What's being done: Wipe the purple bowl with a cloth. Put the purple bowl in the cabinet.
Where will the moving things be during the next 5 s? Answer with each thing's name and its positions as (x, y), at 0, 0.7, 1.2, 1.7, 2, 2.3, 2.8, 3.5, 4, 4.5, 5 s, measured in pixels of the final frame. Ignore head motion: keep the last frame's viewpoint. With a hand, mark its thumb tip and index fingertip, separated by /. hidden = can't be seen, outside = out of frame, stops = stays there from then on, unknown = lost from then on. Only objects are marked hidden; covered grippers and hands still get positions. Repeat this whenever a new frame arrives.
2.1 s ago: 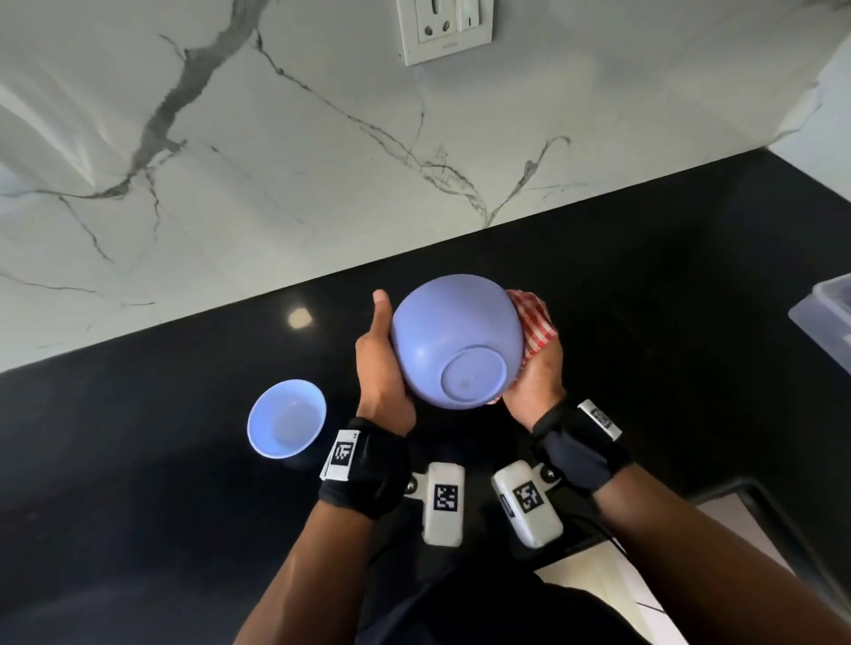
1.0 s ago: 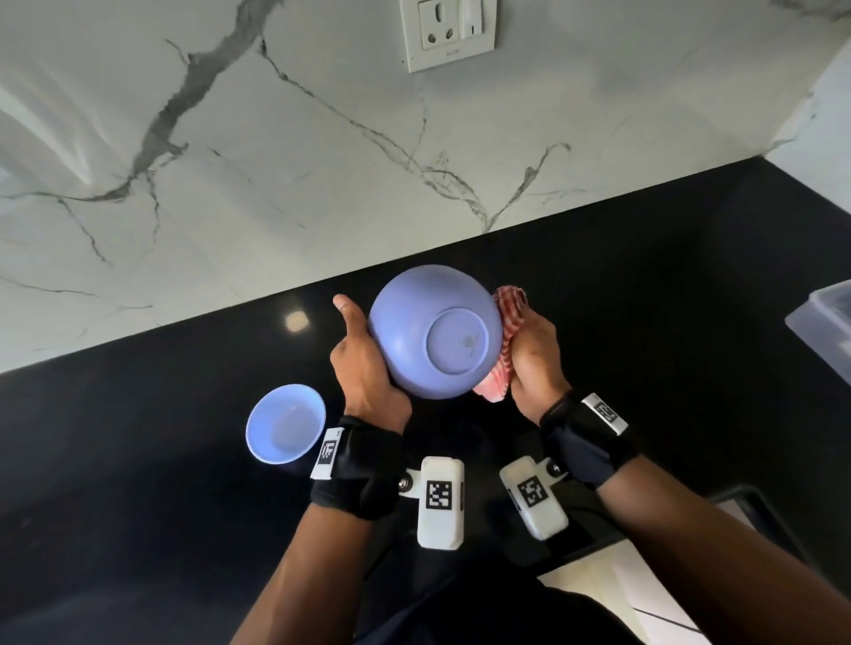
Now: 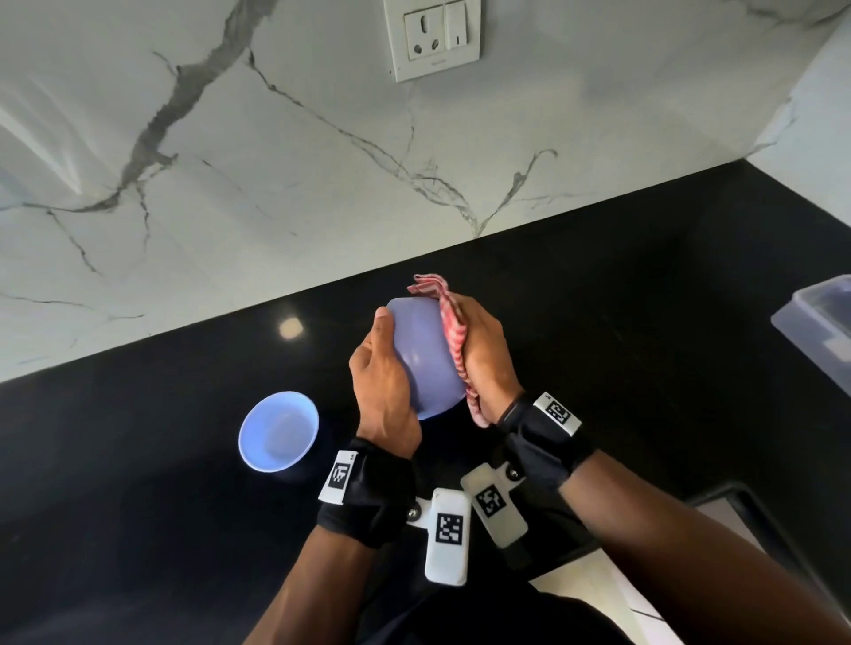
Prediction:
large purple bowl: (425, 355) (419, 362) (395, 372) (411, 362) (407, 359) (419, 365) (466, 347) (435, 459) (399, 586) hidden hidden
red and white checked cloth: (452, 335) (443, 341) (411, 355) (449, 343) (449, 351) (441, 343) (495, 393) (516, 405) (535, 415) stops
left hand: (388, 310)/(416, 316) (382, 315)/(410, 320) (370, 326)/(410, 329) (369, 310)/(393, 320) (374, 313)/(396, 328) (381, 312)/(410, 320) (461, 326)/(465, 384) (485, 481)/(447, 515) outside unknown
right hand: (443, 297)/(425, 302) (450, 313)/(435, 287) (413, 358)/(394, 319) (458, 350)/(455, 310) (454, 359)/(443, 324) (456, 329)/(445, 291) (498, 344)/(487, 376) (525, 406)/(527, 395) (474, 592)/(438, 515) unknown

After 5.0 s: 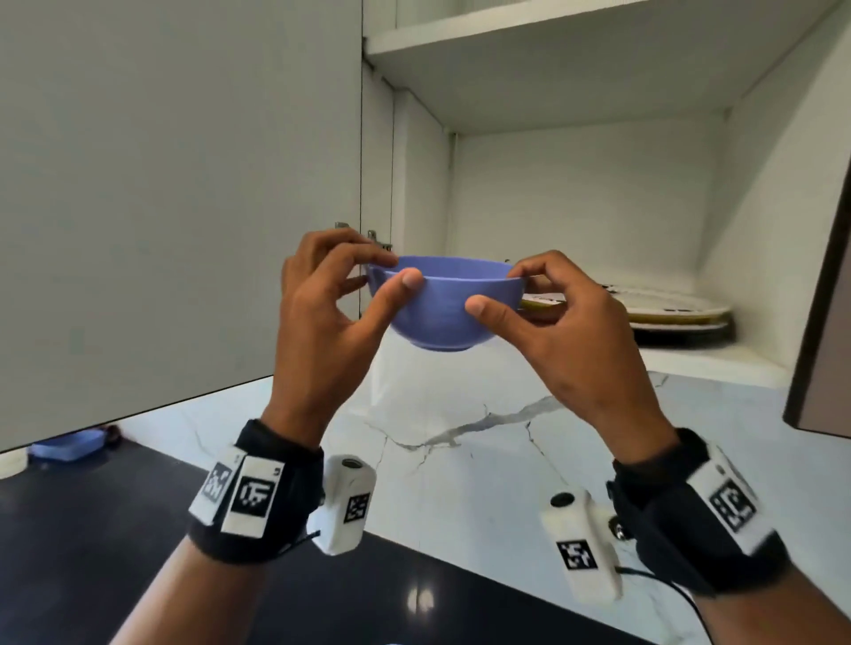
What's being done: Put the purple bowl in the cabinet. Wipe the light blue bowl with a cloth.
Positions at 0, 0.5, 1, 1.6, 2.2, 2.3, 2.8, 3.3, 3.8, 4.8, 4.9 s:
large purple bowl: (445, 302) (431, 289) (444, 287) (466, 286) (476, 282) (479, 282) (473, 283) (473, 283) hidden hidden hidden
left hand: (408, 271)/(398, 267) (417, 272)/(402, 267) (434, 260)/(417, 260) (454, 270)/(435, 270) (445, 280)/(446, 268) (451, 281)/(452, 268) (464, 284)/(451, 287) (412, 365)/(409, 369) (343, 608)/(349, 611) (393, 631)/outside (402, 623)/outside
right hand: (475, 301)/(508, 283) (481, 304)/(497, 272) (520, 307)/(506, 307) (539, 315)/(523, 309) (539, 314)/(521, 305) (539, 313)/(520, 305) (536, 313)/(520, 309) (502, 399)/(487, 394) outside outside outside

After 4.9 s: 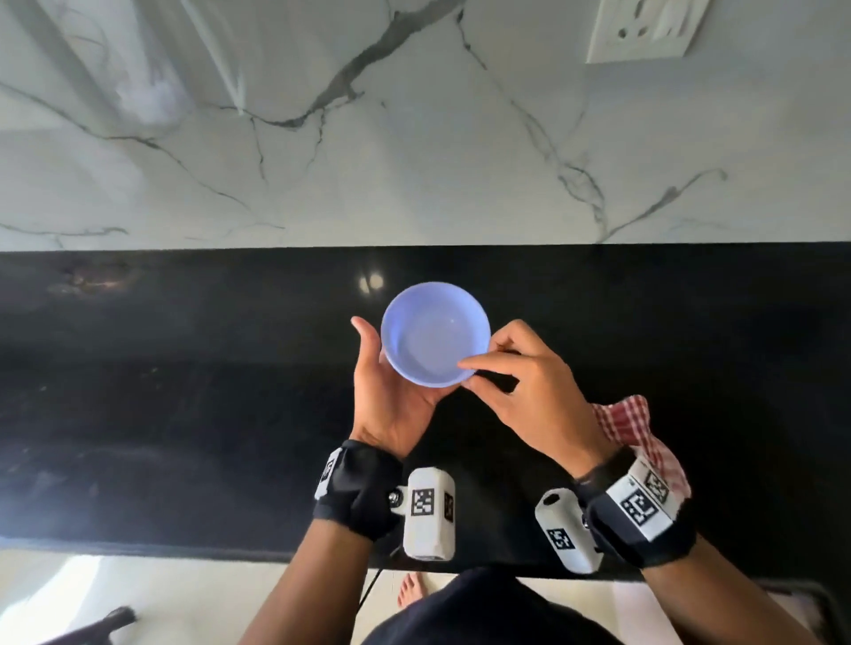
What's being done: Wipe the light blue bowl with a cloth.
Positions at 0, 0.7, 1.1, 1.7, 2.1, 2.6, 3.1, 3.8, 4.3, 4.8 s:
small light blue bowl: (435, 334) (503, 341) (509, 347) (527, 337) (519, 326) (521, 338) (504, 350) (508, 352) (501, 363) (513, 348)
red and white checked cloth: (636, 436) (592, 429) (603, 344) (541, 351) (549, 353) (525, 359) (565, 341) (580, 326) (510, 346) (544, 383)
left hand: (360, 317)/(432, 311) (439, 320)/(486, 313) (471, 314)/(499, 324) (513, 305)/(514, 318) (511, 316)/(496, 308) (499, 299)/(510, 321) (473, 315)/(504, 327) (471, 315)/(499, 334) (468, 308)/(510, 340) (486, 311)/(487, 322)
right hand: (468, 382)/(461, 358) (600, 450)/(582, 421) (592, 353)/(602, 317) (522, 359)/(521, 387) (559, 332)/(508, 331) (522, 384)/(518, 393) (574, 328)/(540, 323) (586, 313)/(565, 340) (518, 382)/(487, 346) (529, 358)/(508, 379)

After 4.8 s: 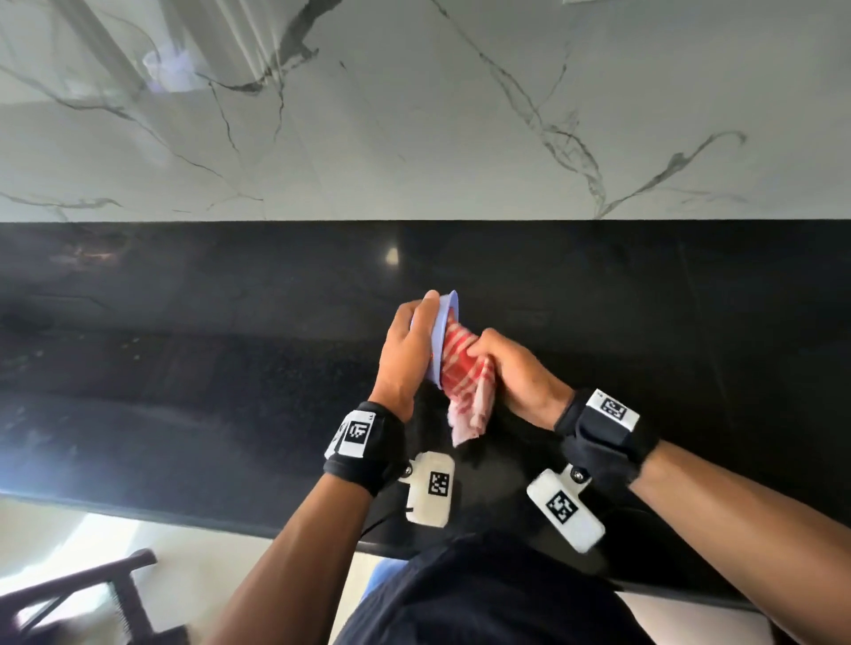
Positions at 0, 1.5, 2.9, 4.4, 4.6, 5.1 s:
small light blue bowl: (443, 336) (427, 330) (427, 320) (429, 323) (437, 331) (422, 343)
red and white checked cloth: (467, 376) (444, 361) (429, 341) (445, 360) (466, 344) (432, 371)
left hand: (432, 293)/(440, 306) (409, 283)/(432, 303) (410, 289)/(424, 293) (414, 283)/(424, 284) (431, 297)/(437, 293) (413, 302)/(425, 311)
right hand: (466, 347)/(451, 367) (450, 386)/(446, 390) (419, 369)/(438, 375) (442, 363)/(439, 375) (463, 345)/(445, 342) (445, 384)/(442, 391)

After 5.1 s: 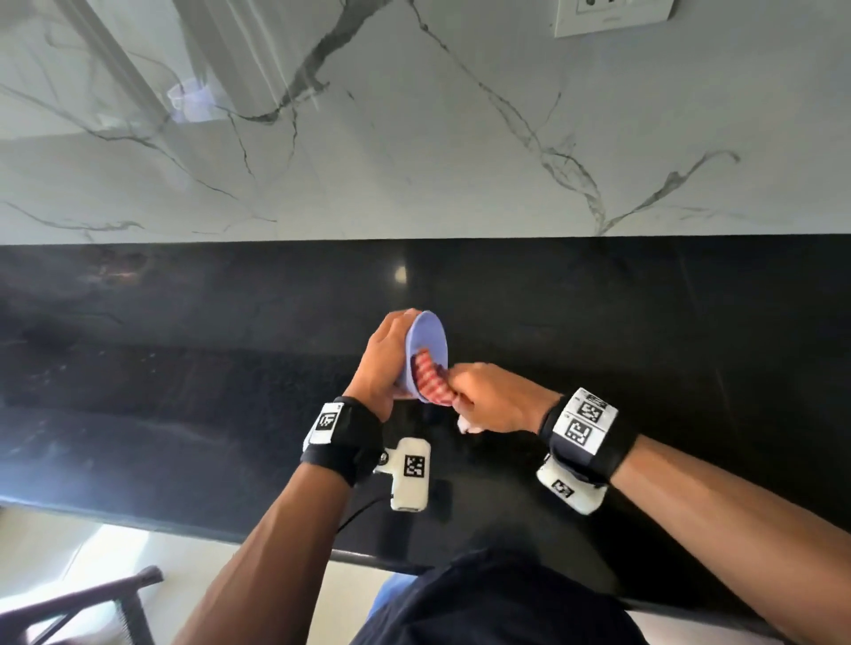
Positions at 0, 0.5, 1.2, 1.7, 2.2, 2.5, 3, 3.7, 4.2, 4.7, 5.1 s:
small light blue bowl: (425, 355) (419, 372) (428, 356) (456, 359) (449, 351) (457, 365) (486, 346) (495, 348) (503, 329) (497, 321) (477, 339)
red and white checked cloth: (435, 382) (440, 370) (454, 348) (501, 306) (472, 323) (459, 322) (456, 329) (470, 317) (468, 327) (493, 367) (518, 394)
left hand: (417, 316)/(428, 324) (432, 337)/(452, 360) (405, 321)/(421, 332) (425, 346)/(422, 366) (442, 364)/(448, 339) (455, 359)/(464, 341) (486, 385)/(493, 372) (491, 361)/(505, 353) (498, 362)/(509, 336) (498, 344)/(508, 323) (490, 383)/(493, 367)
right hand: (448, 394)/(445, 401) (460, 391)/(425, 383) (433, 385)/(436, 363) (491, 338)/(484, 317) (475, 360)/(453, 325) (470, 344)/(447, 316) (494, 307)/(473, 302) (505, 306)/(484, 311) (513, 284)/(487, 321) (508, 277)/(468, 313) (510, 310)/(481, 338)

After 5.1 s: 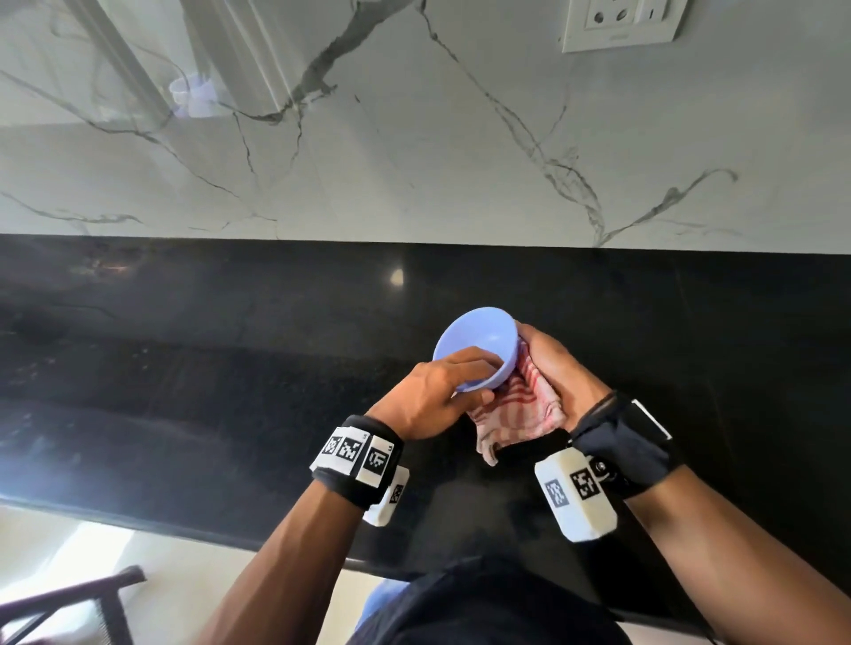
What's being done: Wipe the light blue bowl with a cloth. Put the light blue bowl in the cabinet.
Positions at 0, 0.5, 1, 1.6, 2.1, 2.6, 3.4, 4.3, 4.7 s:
small light blue bowl: (476, 347) (439, 343) (410, 330) (305, 268) hidden hidden outside hidden hidden
red and white checked cloth: (516, 403) (531, 357) (507, 444) (507, 444) hidden hidden hidden hidden hidden
left hand: (488, 392)/(491, 375) (453, 385)/(456, 371) (408, 372)/(409, 367) (266, 322)/(281, 306) unknown
right hand: (510, 319)/(480, 346) (525, 334)/(524, 348) (476, 386)/(476, 355) (362, 303)/(361, 252) unknown

